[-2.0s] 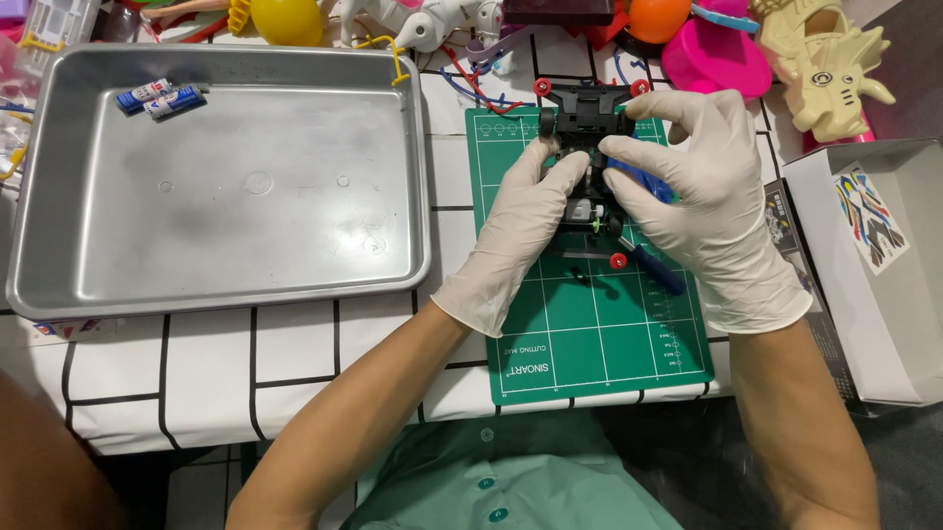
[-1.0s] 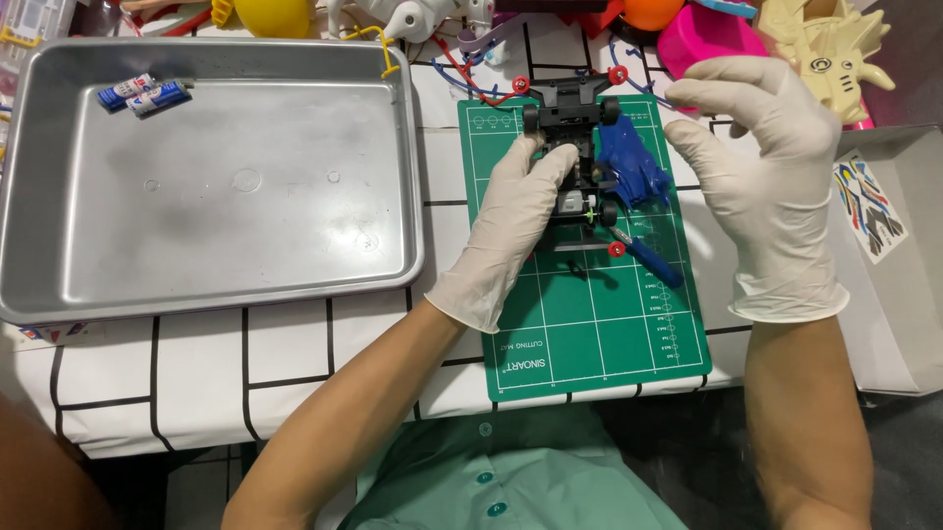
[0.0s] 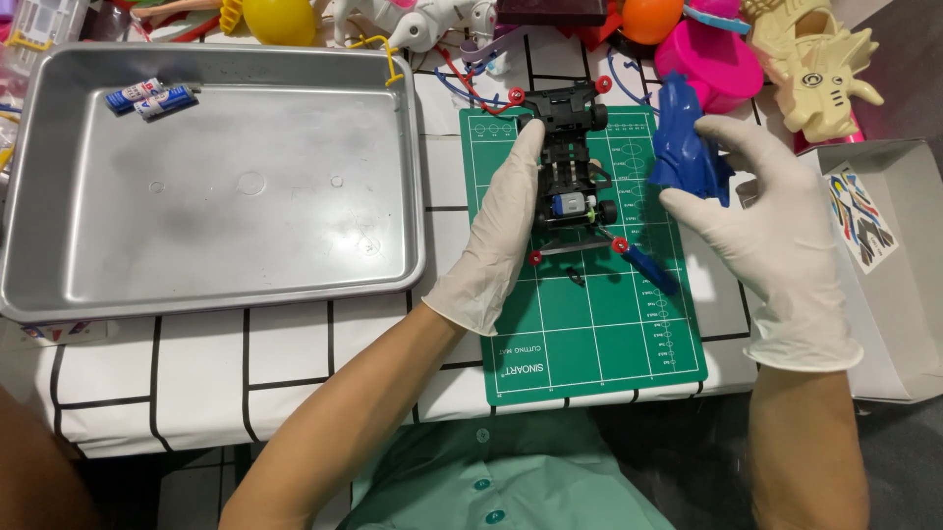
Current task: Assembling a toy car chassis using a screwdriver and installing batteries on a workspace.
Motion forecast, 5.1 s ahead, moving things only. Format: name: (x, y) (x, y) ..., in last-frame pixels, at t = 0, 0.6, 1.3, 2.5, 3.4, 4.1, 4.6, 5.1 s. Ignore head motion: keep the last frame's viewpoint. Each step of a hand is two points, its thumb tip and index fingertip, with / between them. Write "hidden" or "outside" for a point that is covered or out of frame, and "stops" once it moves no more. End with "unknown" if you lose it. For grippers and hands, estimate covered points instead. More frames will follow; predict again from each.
blue toy car body shell: (688, 144) (590, 159) (581, 154) (565, 159) (561, 158) stops
small black body clip: (576, 277) (576, 277) (576, 277) (576, 277) (576, 277) (566, 274) (612, 211) (591, 204)
left hand: (480, 175)/(543, 130) (509, 124)/(560, 111) (522, 130)/(543, 117) (562, 150)/(555, 130) (570, 150)/(567, 137) (562, 140)/(562, 143) (571, 137)/(543, 140) (563, 145)/(553, 131)
right hand: (662, 200)/(690, 126) (587, 227)/(605, 153) (570, 214)/(595, 153) (607, 227)/(611, 165) (600, 209)/(593, 189) (571, 279)/(569, 259) (609, 215)/(616, 209) (598, 199)/(605, 197)

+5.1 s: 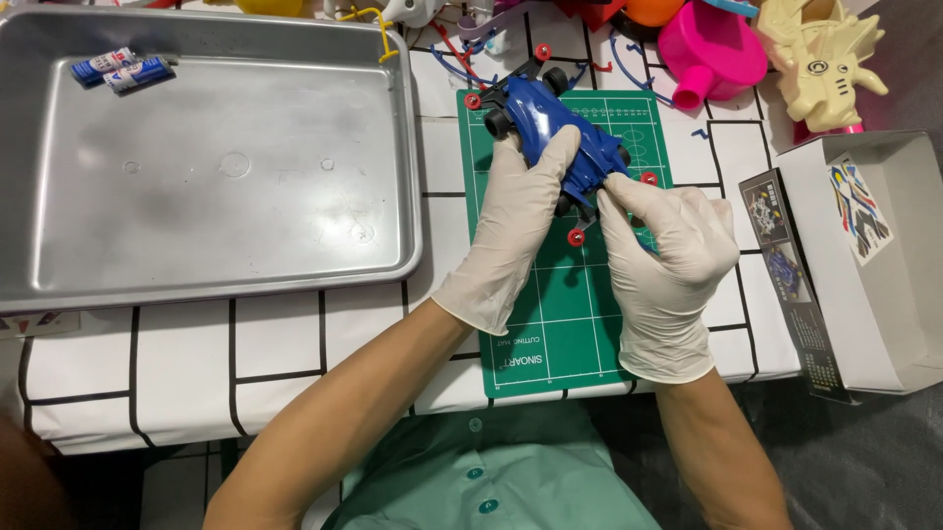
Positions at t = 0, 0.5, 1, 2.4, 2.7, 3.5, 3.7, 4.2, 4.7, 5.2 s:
black toy car chassis with red rollers: (557, 144) (562, 141) (546, 133) (542, 137) (542, 136) (551, 135) (553, 135) (591, 150) (570, 140) (619, 153)
blue toy car body shell: (561, 138) (565, 135) (549, 129) (547, 135) (547, 133) (556, 134) (558, 134) (596, 149) (574, 139) (626, 153)
left hand: (568, 127)/(556, 112) (569, 127)/(557, 106) (563, 132)/(538, 105) (553, 131)/(532, 110) (555, 131)/(530, 104) (564, 130)/(550, 110) (565, 129)/(550, 106) (582, 139)/(582, 124) (564, 140)/(552, 116) (635, 155)/(617, 133)
right hand: (604, 184)/(613, 182) (605, 181)/(617, 179) (607, 182)/(619, 166) (597, 176)/(606, 169) (593, 174)/(608, 169) (610, 186)/(631, 167) (617, 187)/(638, 171) (698, 185)/(697, 147) (638, 264)/(639, 229) (651, 214)/(695, 136)

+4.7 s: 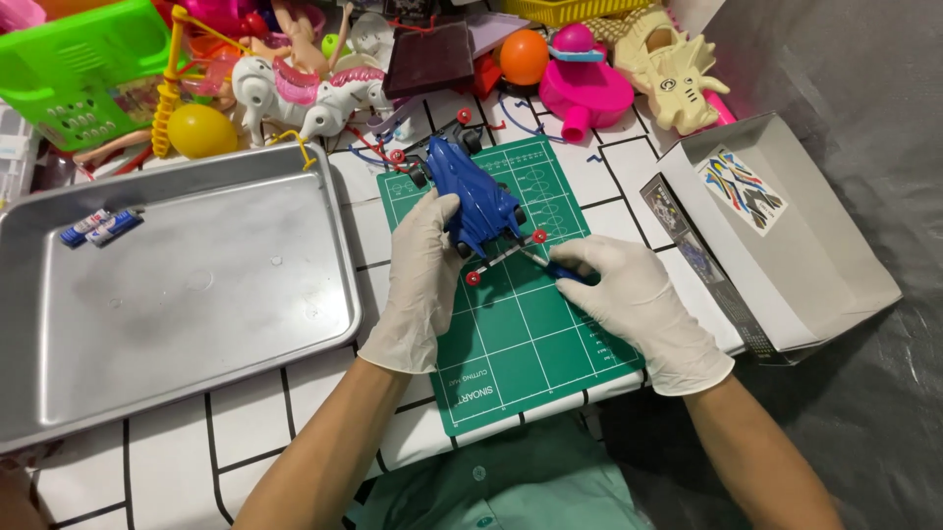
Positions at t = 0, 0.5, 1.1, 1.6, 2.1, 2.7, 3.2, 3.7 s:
black toy car chassis with red rollers: (469, 196) (495, 200) (526, 210) (825, 196) (770, 219) (778, 230) (776, 222) (493, 292)
blue toy car body shell: (471, 194) (500, 199) (533, 209) (835, 196) (776, 221) (783, 231) (780, 218) (495, 287)
white cardboard box tray: (776, 233) (776, 233) (776, 233) (776, 233) (776, 233) (765, 233) (776, 222) (490, 295)
colorful sticker sheet: (740, 190) (740, 190) (740, 190) (740, 190) (740, 190) (740, 190) (729, 147) (464, 219)
left hand: (459, 198)/(453, 179) (502, 200)/(494, 184) (539, 220)/(522, 200) (555, 257)/(562, 227) (716, 289)/(737, 244) (736, 260)/(738, 254) (711, 253)/(722, 242) (416, 338)/(433, 322)
right hand: (559, 284)/(550, 254) (533, 243)/(556, 172) (510, 267)/(539, 180) (790, 243)/(835, 165) (759, 256)/(779, 199) (841, 250)/(832, 227) (868, 238)/(861, 214) (585, 290)/(578, 285)

